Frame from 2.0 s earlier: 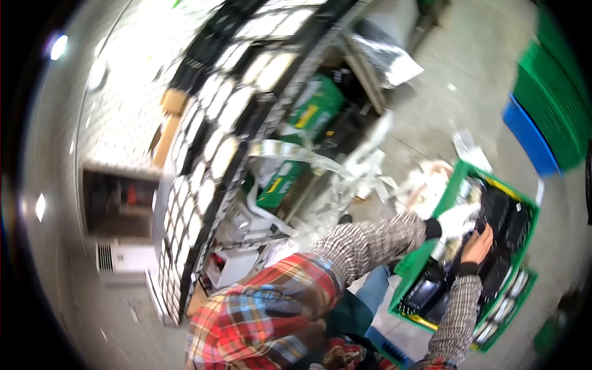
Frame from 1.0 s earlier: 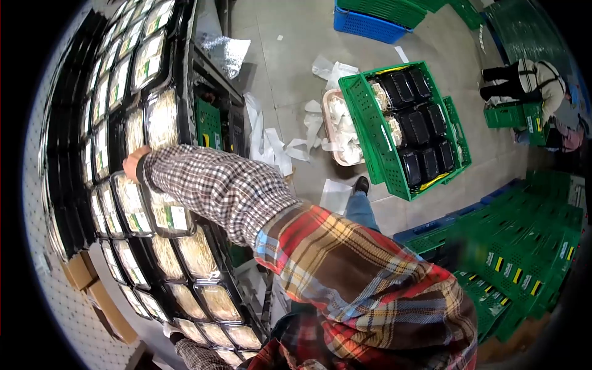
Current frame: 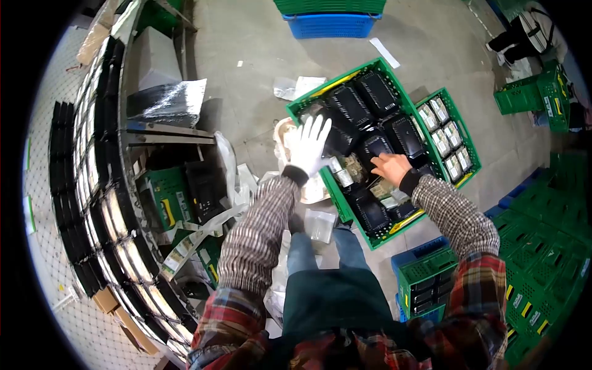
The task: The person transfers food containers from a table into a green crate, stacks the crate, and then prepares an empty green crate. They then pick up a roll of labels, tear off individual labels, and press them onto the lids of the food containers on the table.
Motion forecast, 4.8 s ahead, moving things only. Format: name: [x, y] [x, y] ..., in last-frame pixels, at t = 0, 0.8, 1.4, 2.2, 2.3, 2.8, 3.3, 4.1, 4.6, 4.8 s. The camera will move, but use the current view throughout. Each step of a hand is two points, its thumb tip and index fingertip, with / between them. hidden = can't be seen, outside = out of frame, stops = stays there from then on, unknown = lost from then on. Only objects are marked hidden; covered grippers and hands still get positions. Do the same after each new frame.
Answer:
green crate with yellow handles: [365, 153] [381, 153] [392, 240] [437, 329] [442, 324] [458, 303] [458, 297] [455, 290] stops
green folding crate: [378, 219] [378, 219] [378, 219] [378, 219] [378, 219] [378, 219] [378, 219] [378, 219] [350, 147] [341, 145]
left hand: [326, 158]/[327, 121] [336, 89]/[329, 86] [360, 158]/[349, 165] [482, 305]/[482, 299] [485, 303]/[486, 296] [495, 284]/[500, 278] [481, 281]/[485, 271] [381, 304]/[378, 300] [271, 214]/[267, 206] [290, 177]/[290, 169]
right hand: [373, 171]/[379, 165] [416, 207]/[424, 212] [421, 288]/[412, 289] [398, 363]/[394, 362] [403, 357]/[400, 355] [420, 330]/[420, 330] [423, 322]/[424, 320] [436, 308]/[435, 306] [358, 154]/[368, 146] [363, 147]/[373, 138]

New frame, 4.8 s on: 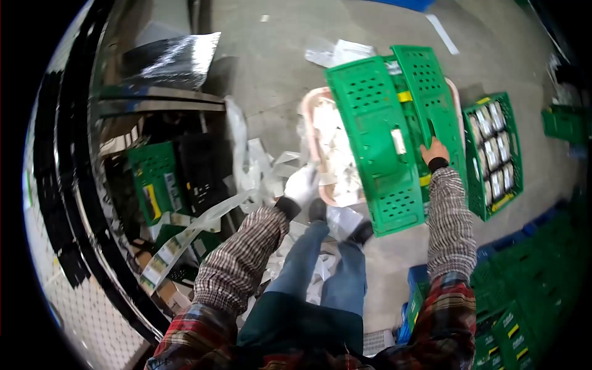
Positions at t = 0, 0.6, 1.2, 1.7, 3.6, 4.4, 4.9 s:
green folding crate: [393, 139] [434, 129] [415, 140] [440, 133] hidden [479, 59] [417, 131]
left hand: [320, 178]/[320, 165] [394, 146]/[402, 139] [404, 126]/[401, 110] [392, 48]/[391, 33] unknown
right hand: [422, 148]/[435, 138] [489, 149]/[495, 143] [428, 166]/[430, 173] [444, 238]/[444, 240] unknown

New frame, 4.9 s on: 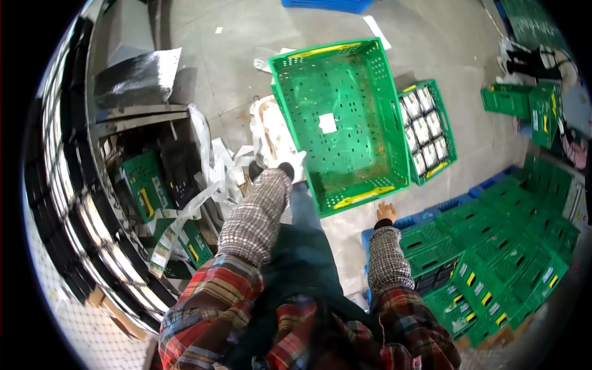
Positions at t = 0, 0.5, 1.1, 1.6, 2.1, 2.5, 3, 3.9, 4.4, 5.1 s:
green folding crate: [338, 125] [325, 81] [325, 81] [325, 81] [349, 106] [355, 117] [357, 113] [355, 86] [356, 94] [365, 49]
white paper sheet: [293, 62] [293, 62] [290, 72] [198, 81] [361, 156] [360, 149] [337, 164] [277, 124] [204, 77] [204, 77]
left hand: [302, 154]/[297, 145] [246, 148]/[247, 147] [212, 105]/[221, 111] [202, 80]/[211, 83] [297, 58]/[299, 45] [296, 55]/[295, 49] [297, 55]/[290, 51] [301, 56]/[305, 41] [327, 6]/outside outside
right hand: [391, 203]/[390, 201] [242, 78]/[246, 72] [284, 67]/[291, 66] [199, 75]/[209, 54] [380, 168]/[384, 170] [378, 163]/[385, 167] [368, 153]/[377, 152] [307, 114]/[309, 111] [276, 75]/[298, 65] [425, 160]/[417, 164]

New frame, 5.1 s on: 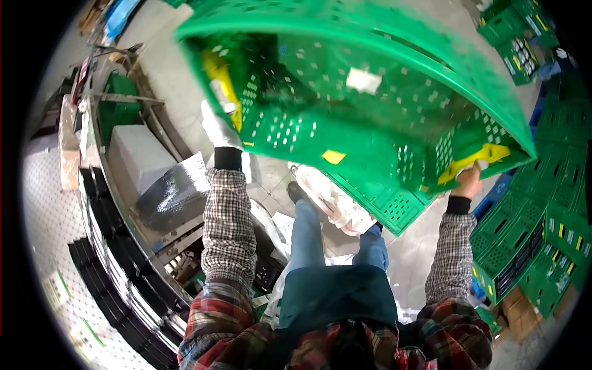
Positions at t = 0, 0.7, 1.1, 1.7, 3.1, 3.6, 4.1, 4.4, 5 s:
green folding crate: [361, 88] [153, 78] [324, 24] [388, 177] [365, 169] stops
pair of bean sprout containers: hidden hidden hidden hidden [154, 310] [209, 228] [310, 187] [356, 194] [408, 177]
pair of bean sprout containers: hidden hidden hidden hidden outside outside outside outside [252, 274]
left hand: [206, 103]/[221, 101] [78, 241]/[74, 227] [53, 225]/[54, 202] [344, 224]/[338, 206] outside outside outside outside [213, 294]/[205, 284]

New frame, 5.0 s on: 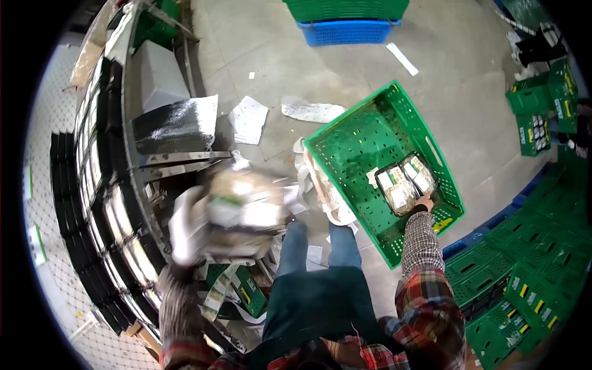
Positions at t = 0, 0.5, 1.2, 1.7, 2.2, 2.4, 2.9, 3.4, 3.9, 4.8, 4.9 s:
pair of bean sprout containers: [407, 184] [402, 172] hidden hidden hidden hidden [397, 163] stops
pair of bean sprout containers: [242, 213] [377, 129] hidden hidden hidden hidden [373, 126] stops
pair of bean sprout containers: [96, 169] [96, 169] [96, 169] [105, 164] [80, 176] [172, 147] [419, 203] [419, 198] stops
pair of bean sprout containers: [161, 335] [161, 335] [161, 335] [166, 333] [163, 344] [138, 352] [242, 163] [377, 171] [365, 194] hidden hidden
left hand: [206, 206]/[202, 192] [376, 122]/[376, 107] [137, 316]/[127, 321] [160, 340]/[168, 345] [152, 354]/[156, 356] [128, 358]/[125, 358] [190, 164]/[188, 169] [363, 140]/[358, 141] [346, 158]/[343, 150] [143, 318]/[150, 321] [145, 320]/[149, 320]
right hand: [429, 194]/[425, 201] [420, 186]/[417, 190] [147, 139]/[150, 135] [86, 159]/[91, 145] [62, 170]/[63, 164] [149, 110]/[164, 113] [437, 211]/[438, 217] [388, 205]/[388, 198] [370, 204]/[380, 207] [75, 183]/[77, 178] [77, 189]/[81, 178]

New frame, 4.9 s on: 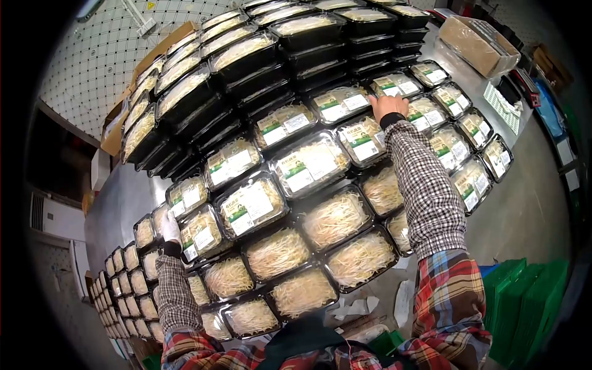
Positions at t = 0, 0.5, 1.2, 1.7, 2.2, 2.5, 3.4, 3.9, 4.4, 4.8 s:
pair of bean sprout containers: [352, 122] [405, 144] outside outside outside stops
pair of bean sprout containers: [193, 216] [181, 235] outside outside [398, 369] stops
pair of bean sprout containers: [298, 145] [298, 145] [298, 145] [298, 145] [298, 145] [298, 145] [298, 145] [311, 156] outside outside
pair of bean sprout containers: [241, 185] [241, 185] [241, 185] [241, 185] [241, 185] [241, 185] [241, 185] [241, 188] [374, 312] outside
left hand: [170, 210]/[171, 210] [139, 223]/[132, 217] outside outside outside outside [206, 179]/[194, 180] [209, 188]/[209, 191] [363, 293]/[359, 273] [403, 363]/[404, 358]
right hand: [370, 98]/[385, 111] [436, 131]/[441, 138] outside outside [380, 366]/[374, 364] [368, 356]/[363, 359] [405, 213]/[406, 206] [331, 142]/[336, 129] outside outside

